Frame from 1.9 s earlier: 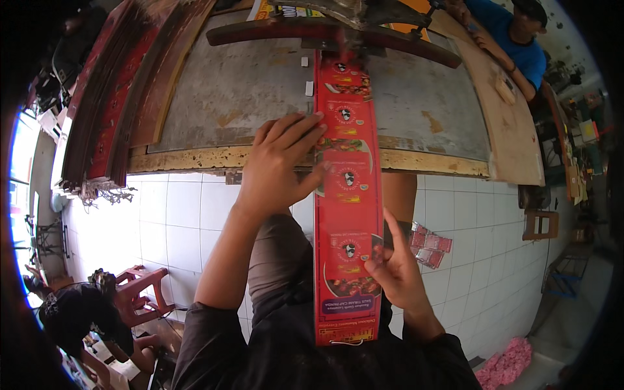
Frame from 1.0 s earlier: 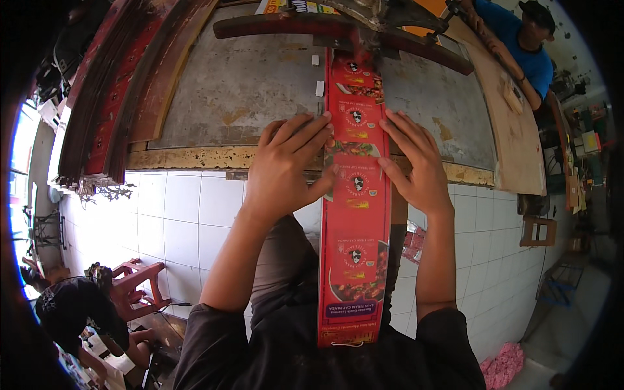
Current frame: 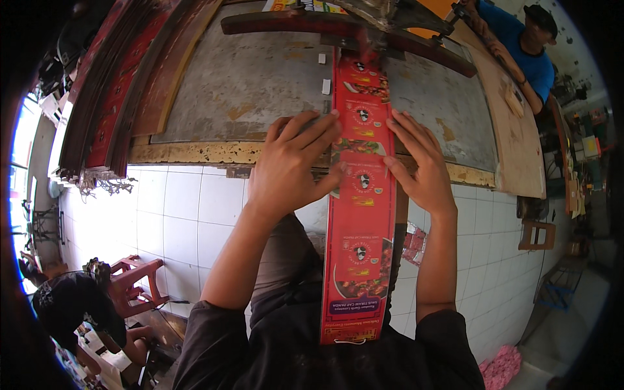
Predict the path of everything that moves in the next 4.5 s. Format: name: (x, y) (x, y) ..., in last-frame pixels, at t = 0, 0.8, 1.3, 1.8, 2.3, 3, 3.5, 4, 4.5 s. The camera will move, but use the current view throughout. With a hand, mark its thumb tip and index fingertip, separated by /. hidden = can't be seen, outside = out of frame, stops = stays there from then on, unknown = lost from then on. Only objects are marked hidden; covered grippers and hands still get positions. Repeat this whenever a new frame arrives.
stack of long red printed packaging strips: (363, 191) (363, 191) (362, 191) (363, 191) (364, 191) (365, 191) (361, 189) (361, 191) (350, 191)
left hand: (336, 164)/(333, 129) (334, 163)/(335, 127) (335, 163)/(336, 126) (333, 163)/(335, 128) (337, 164)/(333, 128) (336, 163)/(336, 128) (330, 159)/(336, 126) (315, 176)/(333, 141) (308, 158)/(321, 136)
right hand: (384, 159)/(391, 122) (384, 161)/(391, 122) (383, 161)/(390, 121) (383, 160)/(390, 120) (383, 161)/(390, 121) (385, 161)/(391, 121) (384, 159)/(389, 121) (500, 111)/(512, 102) (505, 104)/(513, 97)

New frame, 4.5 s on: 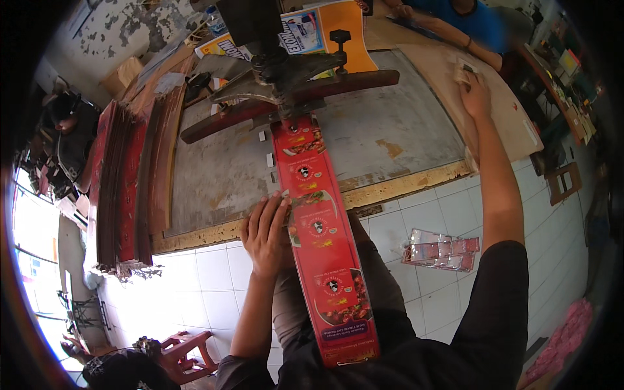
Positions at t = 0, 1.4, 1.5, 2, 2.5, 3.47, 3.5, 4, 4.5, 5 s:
small wooden block: (464, 74) (291, 150) (291, 145) (292, 145) (294, 143) (301, 140) stops
left hand: (281, 219)/(283, 199) (301, 217)/(304, 198) (303, 218)/(305, 199) (304, 222)/(305, 200) (304, 221)/(306, 198) (261, 189)/(263, 165) (259, 181)/(261, 157) (284, 168)/(271, 132) (285, 169)/(273, 129) (285, 169)/(275, 128)
right hand: (462, 82)/(467, 70) (310, 167)/(299, 149) (309, 162)/(298, 143) (308, 161)/(302, 141) (308, 159)/(305, 136) (336, 135)/(332, 119) (334, 136)/(329, 118) (335, 143)/(328, 118) stops

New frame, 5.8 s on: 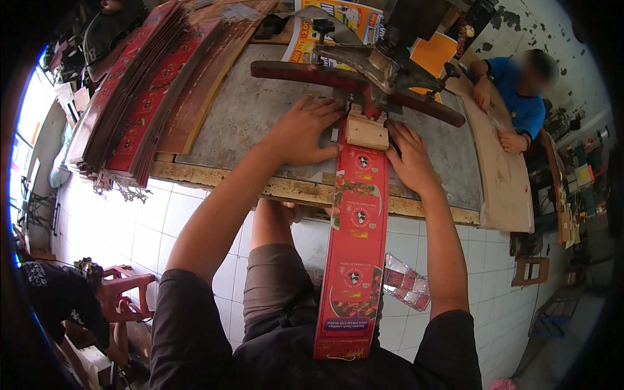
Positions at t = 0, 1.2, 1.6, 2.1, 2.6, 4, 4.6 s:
small wooden block: (368, 132) (368, 132) (369, 144) (477, 161) (497, 145) stops
right hand: (387, 147)/(388, 123) (393, 147)/(391, 127) (381, 167)/(389, 144) (481, 176)/(485, 169) (494, 157)/(503, 150) (494, 160)/(504, 155) (496, 163)/(505, 154)

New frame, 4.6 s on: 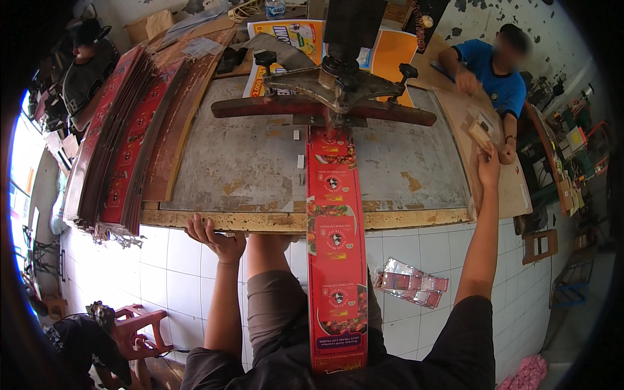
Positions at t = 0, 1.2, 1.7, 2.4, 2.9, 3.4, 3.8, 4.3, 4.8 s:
stack of long red printed packaging strips: (336, 246) (336, 246) (337, 244) (333, 214) stops
left hand: (235, 222)/(208, 218) (235, 236)/(208, 218) (309, 289)/(300, 255) (309, 262)/(289, 226) (298, 228)/(297, 206) (309, 239)/(310, 214) stops
right hand: (480, 150)/(489, 139) (472, 167)/(477, 161) (367, 276)/(370, 246) (361, 226)/(363, 202) (356, 209)/(360, 185) stops

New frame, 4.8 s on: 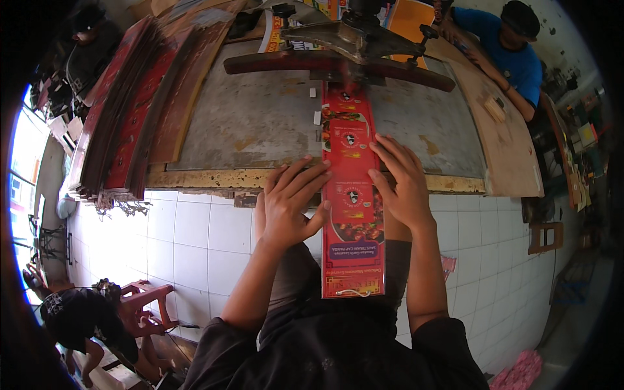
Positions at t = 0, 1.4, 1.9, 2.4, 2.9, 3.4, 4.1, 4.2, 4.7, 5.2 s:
left hand: (325, 201)/(327, 175) (327, 200)/(330, 175) (328, 200)/(329, 174) (327, 202)/(329, 176) (326, 201)/(329, 176) (322, 198)/(321, 174) (320, 197)/(316, 174) (320, 197)/(317, 173) (323, 198)/(317, 173) (303, 201)/(321, 175)

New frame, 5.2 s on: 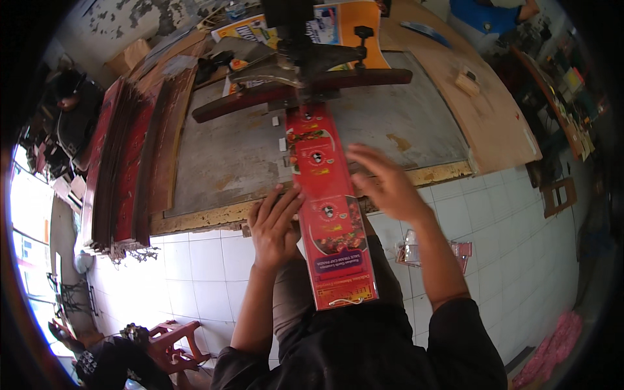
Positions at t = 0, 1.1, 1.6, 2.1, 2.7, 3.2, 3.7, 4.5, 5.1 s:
small wooden block: (468, 82) (473, 89) (382, 172) (309, 134) (308, 133) (310, 130) stops
left hand: (289, 224)/(300, 197) (317, 213)/(313, 190) (308, 206)/(309, 189) (308, 205)/(309, 186) (308, 208)/(310, 193) (313, 212)/(314, 195) (273, 190)/(276, 156) (291, 162)/(281, 126) (295, 161)/(283, 125)
right hand: (354, 179)/(353, 154) (473, 95)/(474, 82) (402, 208)/(399, 181) (323, 159)/(310, 139) (320, 151)/(310, 131) (322, 147)/(318, 128) (350, 120)/(347, 108) (340, 136)/(336, 113) (343, 135)/(338, 113)

